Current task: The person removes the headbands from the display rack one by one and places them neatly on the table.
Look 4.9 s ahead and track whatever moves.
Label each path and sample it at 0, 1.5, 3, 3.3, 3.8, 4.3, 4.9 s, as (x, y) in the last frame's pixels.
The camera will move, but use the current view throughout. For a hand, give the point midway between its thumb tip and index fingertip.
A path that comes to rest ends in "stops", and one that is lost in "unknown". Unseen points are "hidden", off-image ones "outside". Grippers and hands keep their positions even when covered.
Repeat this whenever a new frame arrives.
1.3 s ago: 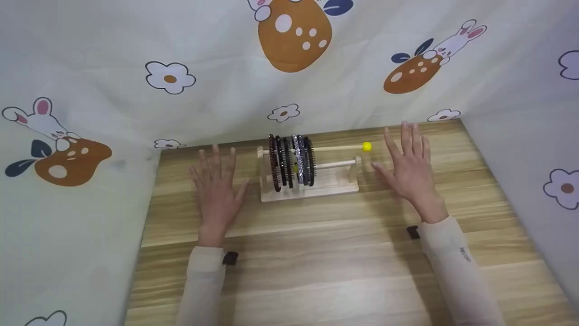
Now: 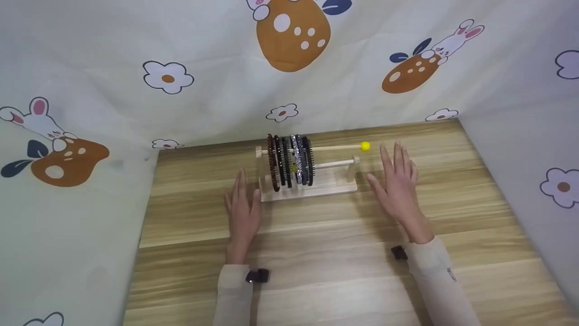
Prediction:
left hand: (246, 182) (261, 190) stops
right hand: (372, 163) (357, 163) (306, 165) (306, 166) (307, 166) (309, 164) (314, 163)

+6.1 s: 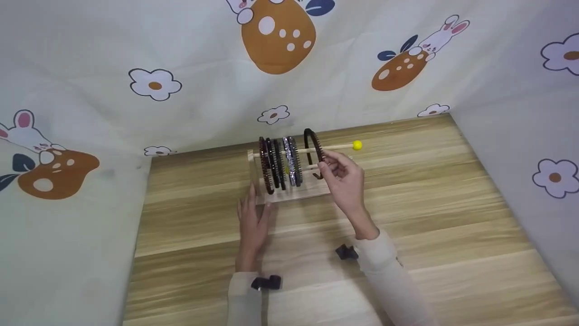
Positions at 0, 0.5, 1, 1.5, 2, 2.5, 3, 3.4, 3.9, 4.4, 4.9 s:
black toothed headband: (315, 152) (320, 149) (325, 146) (333, 142) (345, 136) (357, 131) (367, 130) (371, 132) (379, 136) (379, 143) (377, 149)
right hand: (317, 160) (323, 158) (329, 156) (337, 152) (349, 147) (360, 142) (369, 143) (371, 148) (379, 152) (385, 157) (384, 164)

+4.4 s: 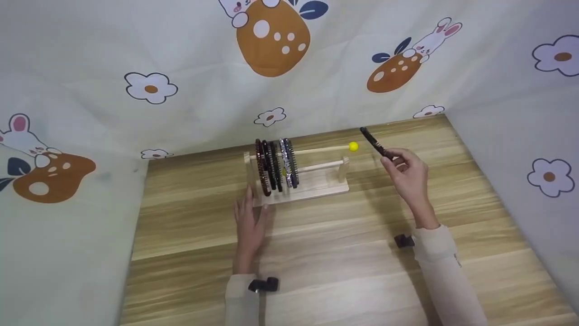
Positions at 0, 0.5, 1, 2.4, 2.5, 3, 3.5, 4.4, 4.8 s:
black toothed headband: (375, 144) (373, 150) (371, 154) (361, 157) stops
right hand: (380, 158) (380, 165) (381, 172) (372, 171) (371, 171) (371, 173) (370, 171) (381, 158) (383, 157)

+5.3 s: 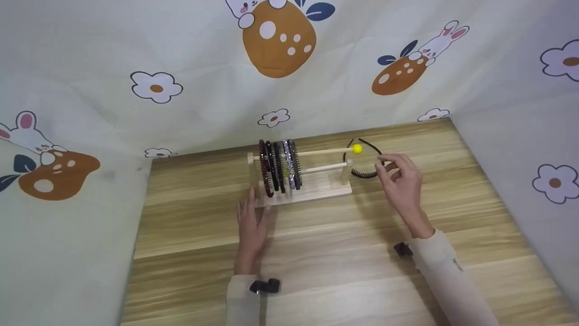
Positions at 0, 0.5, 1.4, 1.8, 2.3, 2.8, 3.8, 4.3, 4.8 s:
right hand: (374, 163) (360, 165) (336, 170) (328, 170) (320, 170) (307, 171) (294, 177) stops

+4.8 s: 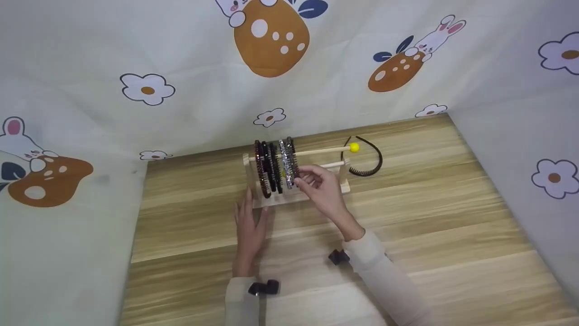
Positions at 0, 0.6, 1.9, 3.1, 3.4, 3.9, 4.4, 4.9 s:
dark gray toothed headband: (294, 162) (297, 162) (307, 159) (322, 154) (324, 154) (327, 153) (334, 150) (345, 145)
right hand: (292, 178) (294, 178) (307, 171) (323, 163) (326, 162) (330, 162) (336, 159) (347, 154)

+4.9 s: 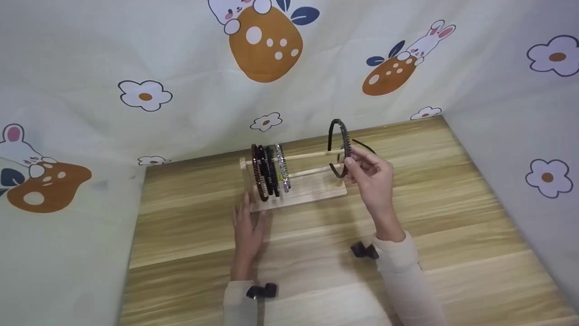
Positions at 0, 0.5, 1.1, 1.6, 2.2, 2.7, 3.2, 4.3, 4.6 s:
dark gray toothed headband: (340, 148) (350, 143) (362, 138) (370, 133) (384, 136) (389, 142) (397, 147) (401, 152) (402, 153)
right hand: (342, 156) (352, 152) (363, 148) (369, 146) (385, 151) (393, 159) (403, 163) (407, 166) (408, 169)

